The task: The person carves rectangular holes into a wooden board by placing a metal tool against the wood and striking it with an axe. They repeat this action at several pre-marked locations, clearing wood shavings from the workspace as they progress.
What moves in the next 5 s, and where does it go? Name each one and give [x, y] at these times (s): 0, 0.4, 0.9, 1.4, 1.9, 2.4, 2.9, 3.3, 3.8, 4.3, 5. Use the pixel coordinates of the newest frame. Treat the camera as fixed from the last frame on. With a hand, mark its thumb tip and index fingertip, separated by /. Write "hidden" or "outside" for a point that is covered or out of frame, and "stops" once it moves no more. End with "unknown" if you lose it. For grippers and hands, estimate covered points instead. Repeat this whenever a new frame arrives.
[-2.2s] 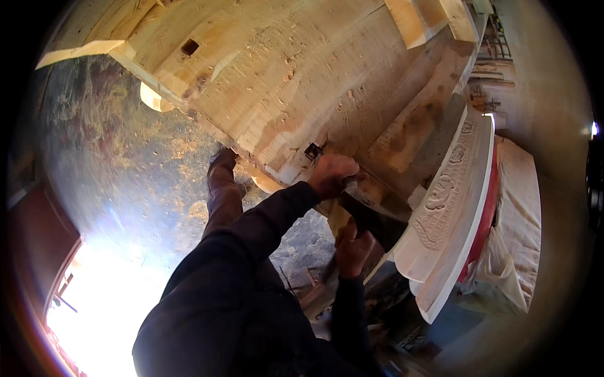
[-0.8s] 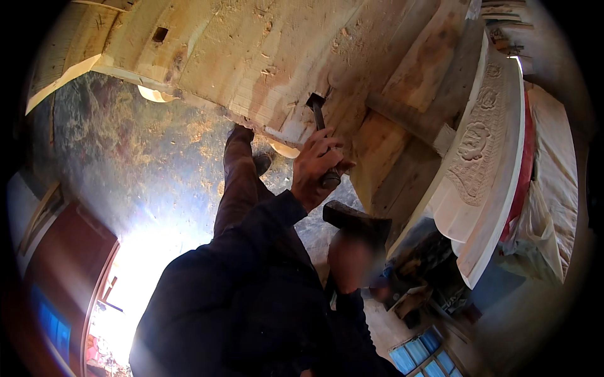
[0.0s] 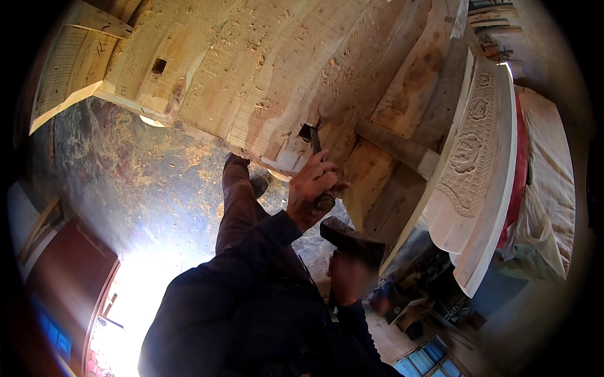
wooden-handled metal chisel: [319, 162] [317, 160] [316, 145] [325, 169] [325, 172] [332, 161] [334, 159] [332, 157] [343, 145] [327, 209] [311, 170]
short-handled axe: [352, 245] [338, 239] [354, 217] [351, 210] [368, 217] [394, 225] [440, 265] [417, 245] [350, 222] [333, 241] [321, 242]
left hand: [341, 186]/[335, 182] [342, 183]/[332, 180] [342, 173]/[340, 172] [340, 171]/[342, 165] [341, 162]/[336, 155] [349, 157]/[333, 160] [347, 154]/[335, 152] [340, 152]/[334, 148] [345, 148]/[341, 143] [347, 199]/[337, 195] [332, 204]/[320, 194]
right hand: [335, 258]/[336, 262] [336, 252]/[341, 247] [336, 234]/[344, 230] [336, 230]/[342, 226] [347, 218]/[351, 218] [373, 217]/[367, 226] [396, 255]/[394, 250] [380, 240]/[372, 232] [338, 242]/[342, 246] [322, 257]/[325, 262] [306, 264]/[313, 255]

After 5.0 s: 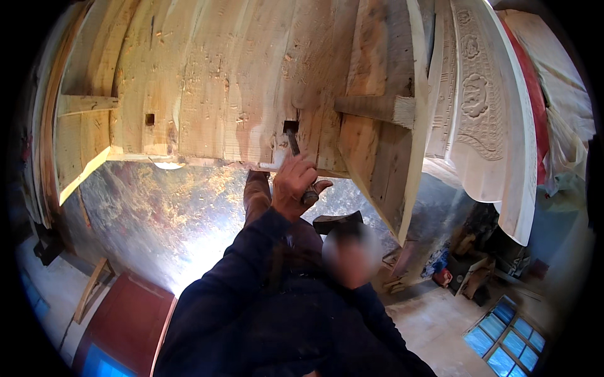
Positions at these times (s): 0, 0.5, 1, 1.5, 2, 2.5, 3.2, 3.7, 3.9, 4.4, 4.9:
wooden-handled metal chisel: [298, 158] [310, 199] [257, 207] [277, 188] [298, 170] [301, 163] [299, 161] [298, 154] [301, 153] stops
short-handled axe: [338, 224] [334, 231] [295, 251] [263, 266] [252, 262] [256, 255] [261, 261] [291, 227] [305, 273] [322, 277] [330, 282]
left hand: [329, 184]/[313, 178] [322, 202]/[311, 194] [274, 230]/[286, 223] [283, 226]/[282, 211] [301, 214]/[297, 198] [311, 197]/[304, 183] [310, 192]/[303, 178] [314, 187]/[301, 171] [319, 178]/[304, 162] [322, 177]/[308, 163] [322, 172]/[308, 159]
right hand: [329, 250]/[333, 239] [328, 244]/[331, 246] [285, 260]/[280, 265] [251, 268]/[250, 273] [238, 256]/[230, 265] [243, 248]/[234, 259] [249, 254]/[239, 260] [279, 218]/[275, 221] [290, 253]/[272, 247] [311, 259]/[287, 247] [325, 267]/[294, 247]

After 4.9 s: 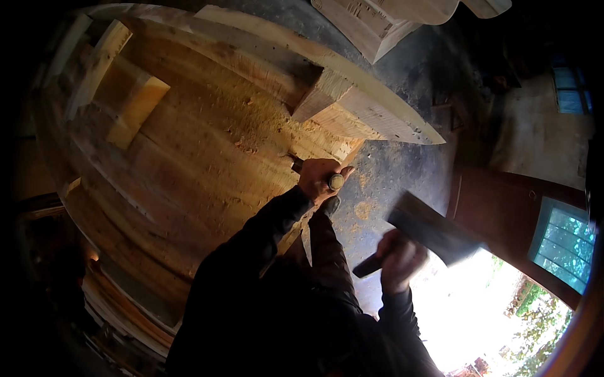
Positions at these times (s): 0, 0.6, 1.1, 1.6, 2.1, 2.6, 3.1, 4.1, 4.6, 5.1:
wooden-handled metal chisel: [327, 177] [327, 173] [331, 172] [335, 183] [326, 178] [326, 175] [318, 179] [298, 156] [333, 194] [326, 192]
short-handled axe: [428, 232] [436, 260] [421, 249] [380, 230] [461, 277] [434, 260] [350, 201] [378, 245] [372, 241] [367, 240]
left hand: [350, 172]/[334, 178] [351, 173]/[334, 178] [353, 168]/[335, 174] [357, 187]/[344, 188] [349, 175]/[328, 179] [350, 172]/[328, 177] [339, 171]/[324, 178] [297, 134]/[291, 149] [365, 216]/[348, 215] [352, 196]/[335, 199]
right hand: [415, 229]/[388, 237] [414, 247]/[388, 241] [385, 237]/[380, 232] [373, 242]/[371, 247] [455, 276]/[424, 262] [423, 250]/[387, 247] [345, 216]/[349, 215] [372, 257]/[370, 263] [364, 253]/[367, 257] [361, 250]/[364, 258]

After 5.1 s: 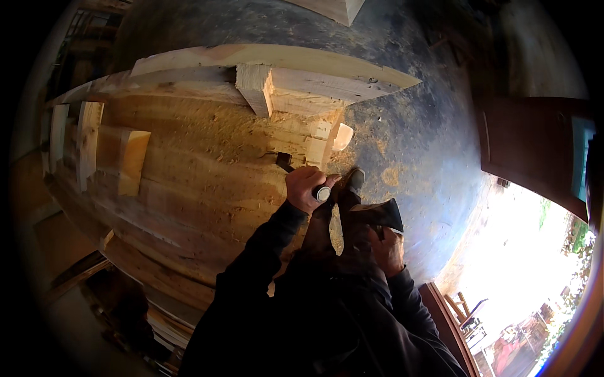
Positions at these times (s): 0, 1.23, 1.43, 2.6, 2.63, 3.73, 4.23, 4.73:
wooden-handled metal chisel: [305, 182] [293, 176] [294, 177] [302, 173] [304, 174] [294, 179] stops
short-handled axe: [376, 217] [345, 213] [341, 201] [410, 232] [352, 197] [333, 180] [333, 195] [342, 203]
left hand: [336, 177]/[317, 186] [329, 167]/[311, 182] [319, 164]/[303, 181] [319, 159]/[303, 174] [319, 160]/[304, 174] [310, 165]/[294, 178] [309, 162]/[295, 174] [317, 164]/[311, 170]
right hand: [370, 229]/[378, 236] [344, 223]/[347, 215] [336, 215]/[337, 205] [357, 225]/[353, 229] [346, 220]/[348, 222] [329, 200]/[341, 201] [327, 213]/[336, 206] [339, 213]/[339, 210]

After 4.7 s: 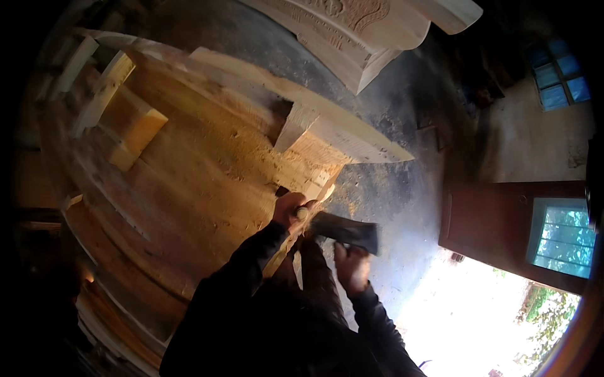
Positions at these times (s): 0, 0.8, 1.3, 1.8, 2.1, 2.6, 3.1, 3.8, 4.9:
wooden-handled metal chisel: [297, 209] [304, 217] [267, 197] [247, 207] [278, 240] [260, 286] [281, 308] [291, 293] [311, 204]
short-handled axe: [344, 234] [346, 237] [364, 285] [359, 308] [365, 288] [371, 265] [392, 253] hidden [384, 224]
left hand: [318, 204]/[311, 208] [320, 205]/[304, 213] [270, 188]/[266, 199] [258, 200]/[251, 201] [302, 236]/[292, 231] [283, 277]/[273, 274] [291, 298]/[286, 306] [300, 284]/[294, 286] [348, 199]/[335, 207]
right hand: [342, 241]/[340, 240] [336, 252]/[339, 249] [354, 302]/[357, 296] [354, 313]/[352, 320] [355, 309]/[357, 300] [364, 272]/[366, 280] [381, 265]/[388, 267] [389, 248]/[396, 250] [382, 237]/[385, 240]

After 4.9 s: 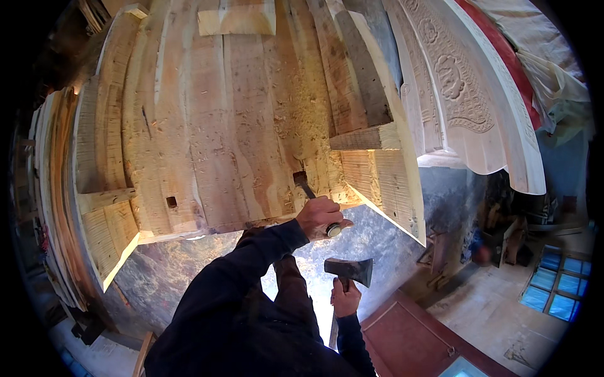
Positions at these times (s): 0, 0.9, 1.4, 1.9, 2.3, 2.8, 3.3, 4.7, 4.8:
wooden-handled metal chisel: [316, 203] [320, 206] [317, 201] [318, 193] [318, 190] [328, 188] [290, 162] [286, 157] [302, 178]
short-handled axe: [347, 272] [400, 282] [354, 258] [370, 244] [381, 233] [396, 251] [384, 233] [366, 249] [373, 264]
left hand: [349, 226]/[334, 223] [338, 204]/[322, 203] [336, 200]/[321, 203] [339, 187]/[322, 193] [337, 184]/[321, 193] [343, 181]/[328, 191] [309, 147]/[304, 159] [300, 139]/[296, 155] [303, 136]/[295, 154]
right hand: [337, 280]/[337, 285] [366, 266]/[356, 269] [344, 262]/[341, 267] [359, 248]/[353, 257] [366, 238]/[360, 247] [380, 253]/[375, 262] [371, 242]/[367, 248] [364, 263]/[365, 263] [367, 272]/[368, 278]

